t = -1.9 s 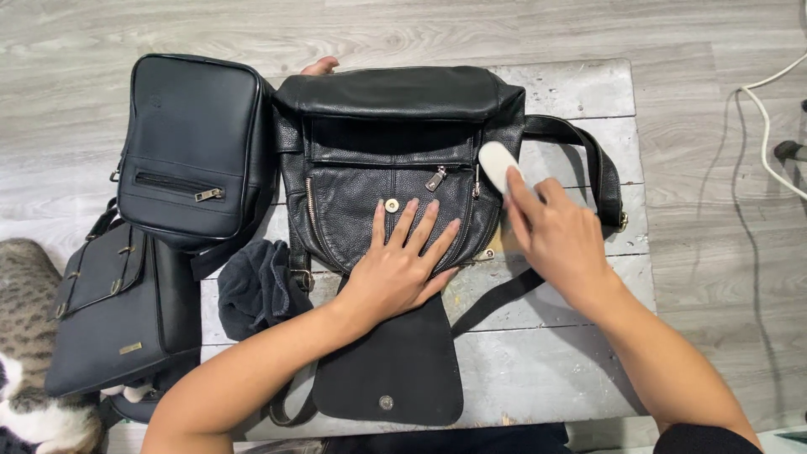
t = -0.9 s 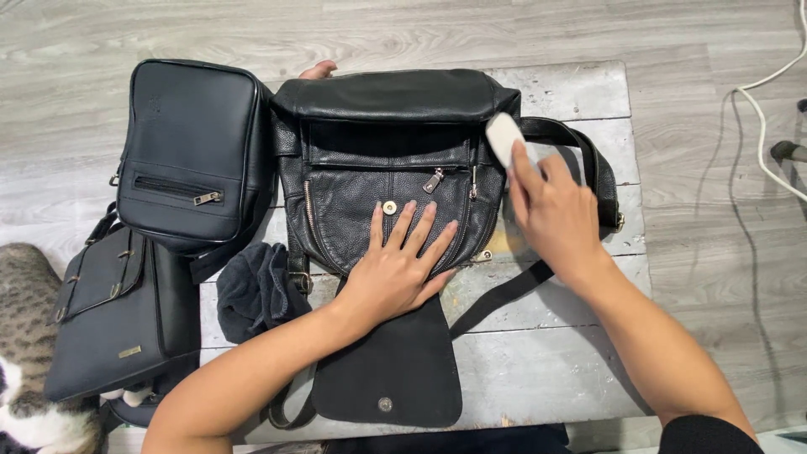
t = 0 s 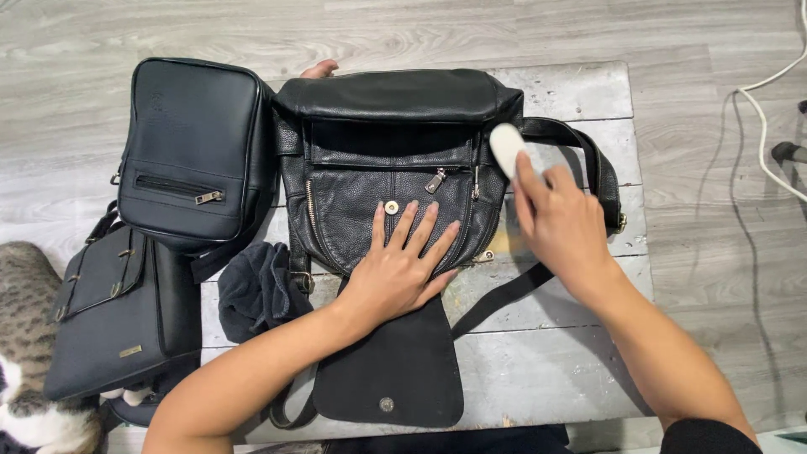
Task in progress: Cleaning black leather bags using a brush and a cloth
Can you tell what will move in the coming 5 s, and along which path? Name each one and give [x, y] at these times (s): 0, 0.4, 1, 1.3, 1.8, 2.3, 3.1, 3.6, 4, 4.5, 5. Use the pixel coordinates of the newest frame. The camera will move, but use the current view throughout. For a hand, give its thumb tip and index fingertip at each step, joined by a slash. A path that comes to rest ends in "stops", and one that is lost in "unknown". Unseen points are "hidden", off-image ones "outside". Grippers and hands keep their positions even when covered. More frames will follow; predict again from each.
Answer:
white cleaning brush: [509, 151] [525, 132] [533, 128] [510, 158] [511, 138] [510, 133] [507, 155] [523, 134] [510, 154] [513, 136] [512, 140]
right hand: [514, 186]/[515, 160] [523, 170]/[528, 142] [536, 160]/[539, 131] [514, 188]/[517, 162] [516, 172]/[514, 147] [514, 167]/[514, 140] [515, 189]/[516, 163] [524, 170]/[528, 145] [515, 187]/[517, 162] [518, 169]/[519, 146] [516, 174]/[518, 149]

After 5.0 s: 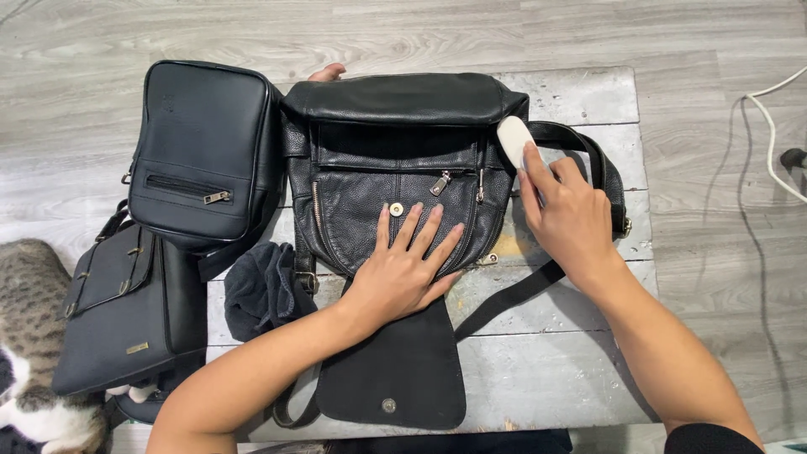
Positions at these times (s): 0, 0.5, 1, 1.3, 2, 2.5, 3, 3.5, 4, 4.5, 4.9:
white cleaning brush: [516, 143] [513, 146] [508, 162] [512, 145] [513, 144] [512, 145] [511, 163] [518, 152] [533, 129] stops
right hand: [520, 177]/[522, 151] [519, 180]/[521, 154] [515, 193]/[514, 169] [518, 181]/[519, 155] [517, 178]/[518, 151] [518, 178]/[518, 150] [517, 193]/[517, 168] [525, 181]/[528, 154] [533, 164]/[541, 137] [535, 165]/[537, 142] [538, 158]/[542, 134]

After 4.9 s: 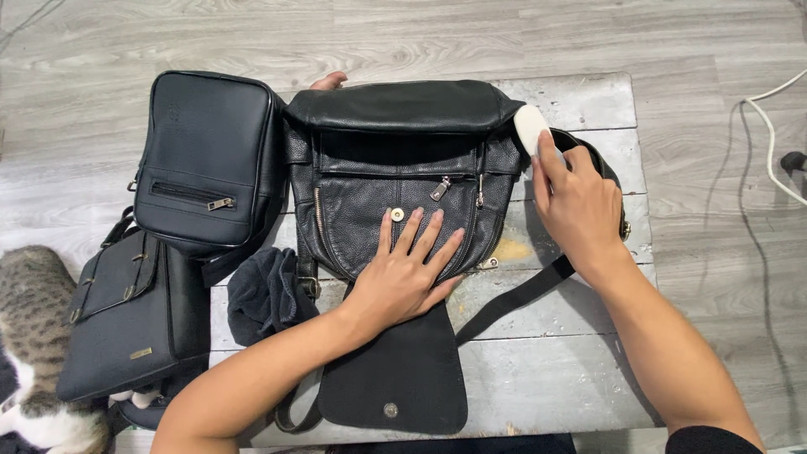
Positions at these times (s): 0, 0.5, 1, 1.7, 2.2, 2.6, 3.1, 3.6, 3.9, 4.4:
white cleaning brush: [532, 131] [533, 132] [534, 131] [533, 132] [532, 133] [522, 146] stops
right hand: [536, 162]/[539, 139] [536, 163]/[539, 137] [535, 163]/[540, 139] [535, 163]/[540, 140] [533, 166]/[538, 140] [526, 179]/[528, 154] stops

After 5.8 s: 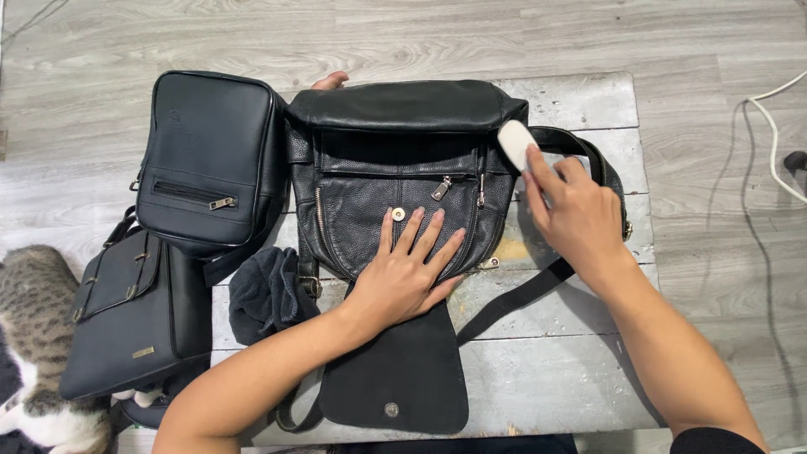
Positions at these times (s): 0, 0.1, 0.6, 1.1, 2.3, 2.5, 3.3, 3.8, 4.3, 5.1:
white cleaning brush: [518, 146] [524, 142] [528, 146] [535, 136] [520, 154] [542, 128] [541, 124] [526, 138] stops
right hand: [525, 178]/[526, 155] [531, 172]/[532, 149] [531, 177]/[535, 153] [541, 166]/[543, 143] [530, 180]/[530, 160] [544, 162]/[548, 138] [543, 155]/[547, 133] [530, 173]/[530, 150] [541, 171]/[539, 147] [530, 177]/[533, 153]

